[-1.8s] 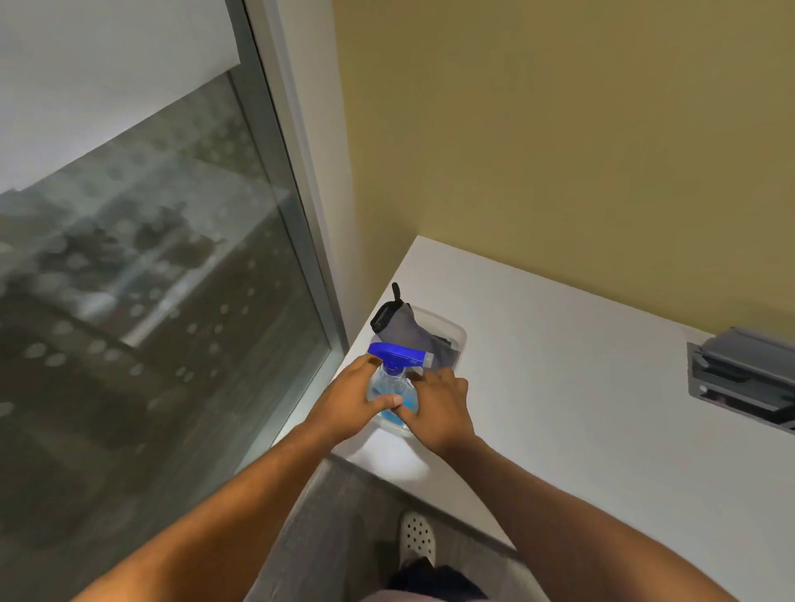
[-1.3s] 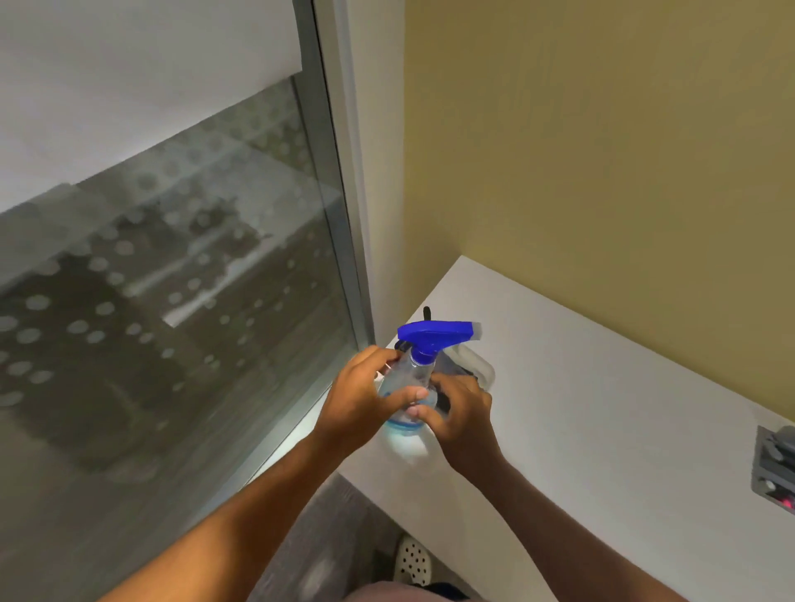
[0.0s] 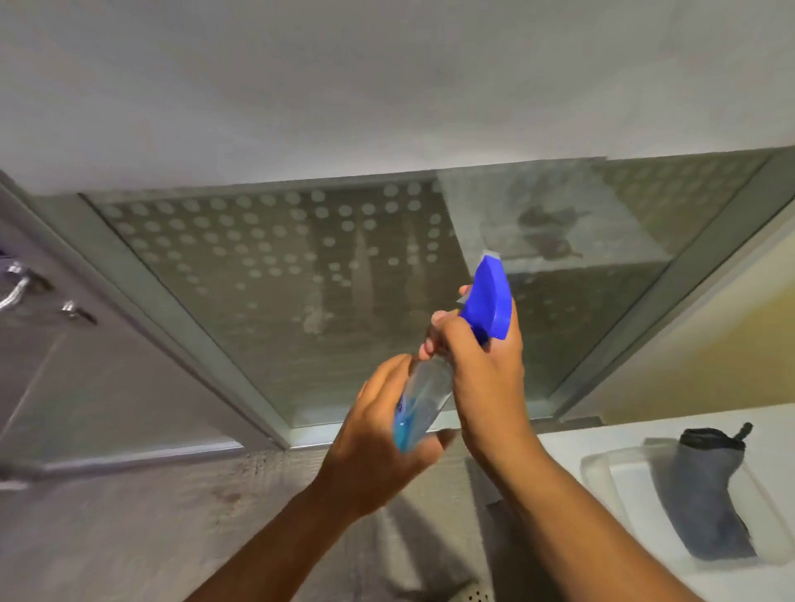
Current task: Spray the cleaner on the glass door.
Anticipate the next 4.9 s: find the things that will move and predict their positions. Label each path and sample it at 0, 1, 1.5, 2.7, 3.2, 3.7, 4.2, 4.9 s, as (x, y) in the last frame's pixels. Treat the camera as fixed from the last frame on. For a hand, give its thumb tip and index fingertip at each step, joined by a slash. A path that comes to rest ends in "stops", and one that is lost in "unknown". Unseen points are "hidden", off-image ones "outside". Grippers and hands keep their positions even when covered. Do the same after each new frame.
clear spray bottle with blue trigger head: (445, 364) outside outside outside hidden hidden hidden outside
left hand: (439, 429)/(424, 362) outside outside unknown
right hand: (437, 319)/(454, 296) outside outside outside unknown

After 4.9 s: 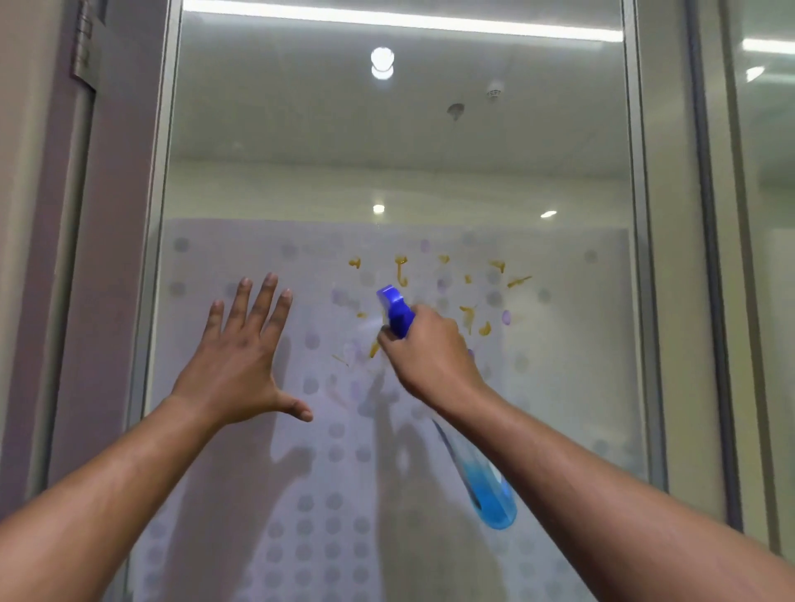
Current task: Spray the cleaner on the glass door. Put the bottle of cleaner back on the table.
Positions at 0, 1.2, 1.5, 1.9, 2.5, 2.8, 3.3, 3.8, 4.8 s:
clear spray bottle with blue trigger head: (455, 425) (524, 506) (521, 525) (511, 542) outside outside hidden hidden hidden
left hand: (320, 416)/(281, 285) (322, 416)/(286, 285) (322, 417)/(285, 285) (326, 417)/(288, 289) (786, 598)/(692, 495) outside unknown
right hand: (389, 326)/(405, 336) (514, 390)/(520, 409) (498, 413)/(505, 431) (476, 430)/(484, 448) (716, 462)/(741, 485) outside unknown

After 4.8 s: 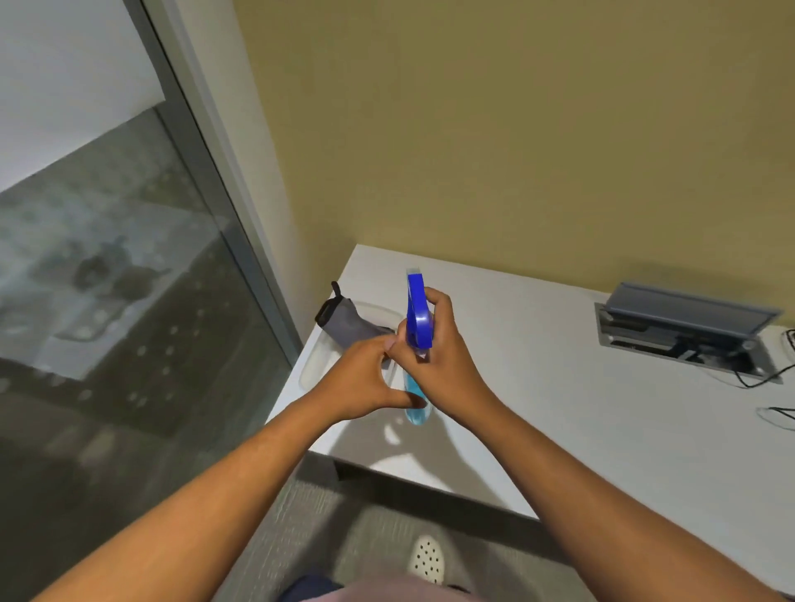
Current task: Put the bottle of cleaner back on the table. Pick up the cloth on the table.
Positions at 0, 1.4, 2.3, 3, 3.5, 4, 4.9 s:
clear spray bottle with blue trigger head: (417, 362) (414, 387) (414, 387) (414, 387) (414, 387) (414, 387) hidden
gray cloth with black trim: (349, 325) (349, 325) (347, 308) (276, 355) (154, 576) outside hidden
left hand: (424, 396)/(419, 362) (372, 360)/(361, 342) (340, 291)/(340, 279) (224, 310)/(228, 328) (107, 560)/(52, 559) unknown
right hand: (387, 342)/(414, 293) (405, 399)/(432, 372) (399, 250)/(399, 237) (269, 288)/(252, 311) (75, 524)/(121, 539) unknown

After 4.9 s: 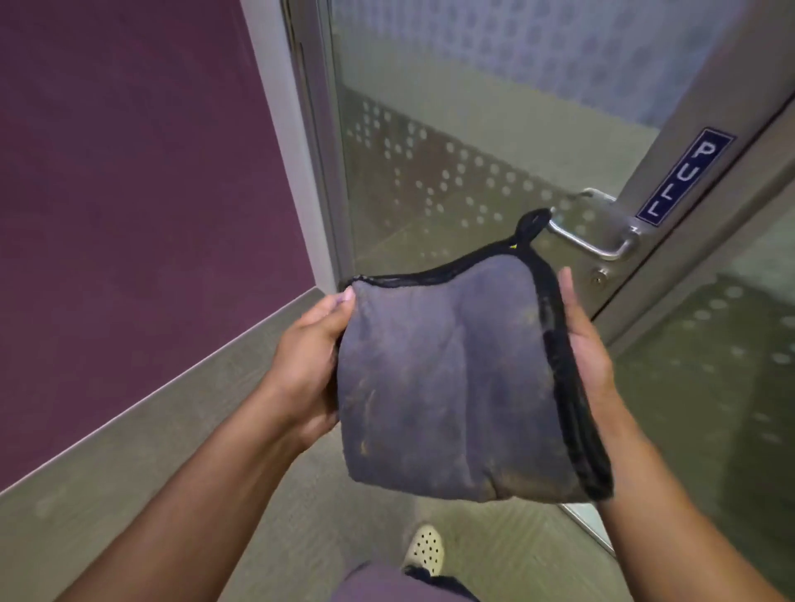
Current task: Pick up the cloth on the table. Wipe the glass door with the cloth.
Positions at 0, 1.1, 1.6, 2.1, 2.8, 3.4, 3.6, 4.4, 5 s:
gray cloth with black trim: (466, 379) hidden hidden outside outside outside outside outside outside
left hand: (358, 296)/(386, 298) (336, 6)/(344, 23) outside outside outside outside outside outside outside

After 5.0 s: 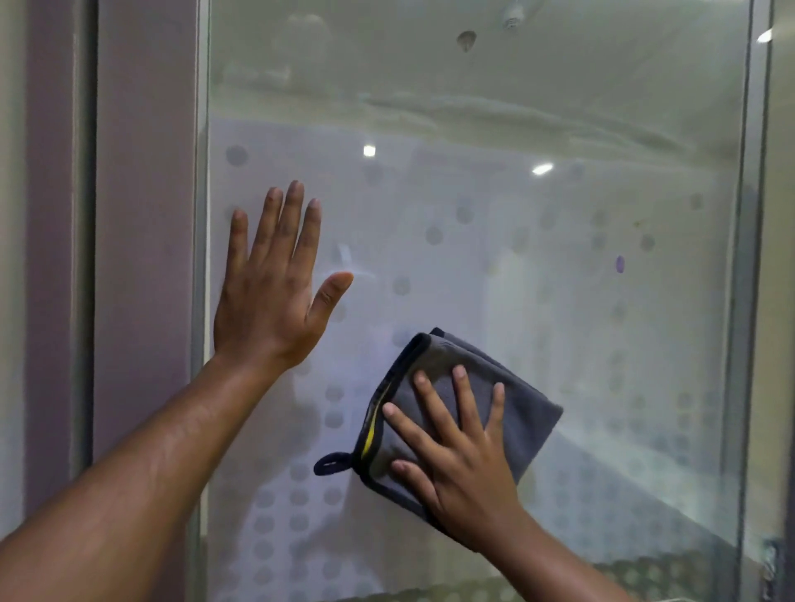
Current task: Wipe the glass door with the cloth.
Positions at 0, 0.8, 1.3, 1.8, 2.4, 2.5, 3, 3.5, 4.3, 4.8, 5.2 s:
gray cloth with black trim: (456, 432) (420, 333) (354, 165) (297, 453) (287, 181) (285, 264) (283, 547) (259, 487) (358, 416) (330, 274) (344, 210)
left hand: (344, 267)/(307, 197) (216, 264)/(176, 200) (205, 267)/(183, 203) (175, 260)/(177, 204) (128, 242)/(115, 187) (105, 239)/(111, 190) (206, 268)/(158, 203) (223, 271)/(177, 206) (209, 271)/(162, 203) (182, 268)/(162, 205) (187, 267)/(163, 205)
right hand: (396, 455)/(392, 401) (342, 382)/(344, 311) (274, 160)/(301, 86) (239, 493)/(213, 445) (215, 182)/(223, 127) (214, 271)/(221, 215) (228, 566)/(217, 512) (192, 505)/(198, 447) (311, 428)/(301, 379) (266, 273)/(270, 219) (283, 185)/(303, 132)

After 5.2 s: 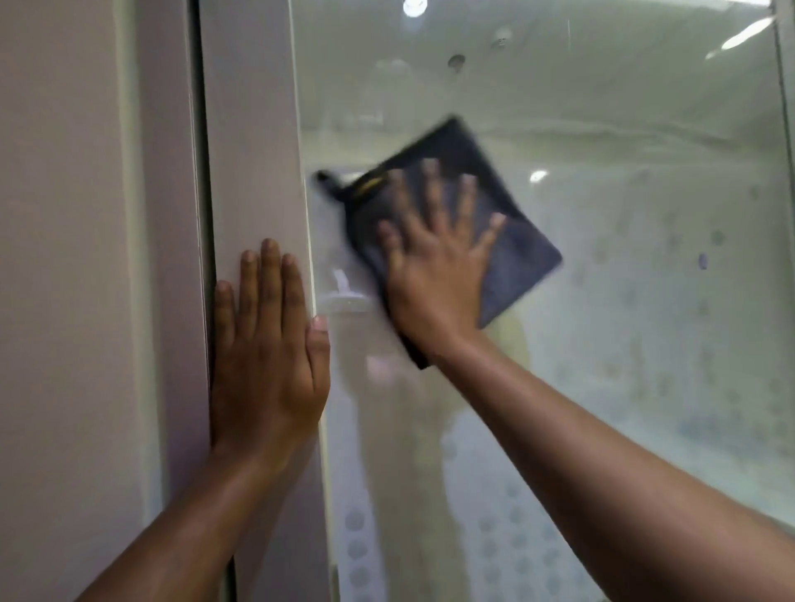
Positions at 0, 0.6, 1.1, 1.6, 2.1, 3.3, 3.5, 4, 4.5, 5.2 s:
gray cloth with black trim: (447, 241) (493, 301) (588, 398) (780, 395) (791, 387) (699, 357) outside (667, 225) (666, 279) (714, 391)
left hand: (307, 314)/(278, 255) (319, 314)/(277, 257) (604, 249)/(578, 179) (600, 246)/(576, 187) (589, 250)/(575, 186) (601, 243)/(578, 181) (568, 240)/(533, 180) (511, 256)/(503, 191) (516, 247)/(512, 186) (502, 247)/(496, 188)
right hand: (387, 223)/(401, 170) (435, 293)/(448, 241) (530, 401)/(538, 348) (760, 358)/(777, 335) (743, 383)/(750, 332) (654, 381)/(637, 338) (750, 313)/(747, 270) (631, 236)/(615, 195) (618, 279)/(620, 233) (690, 408)/(666, 368)

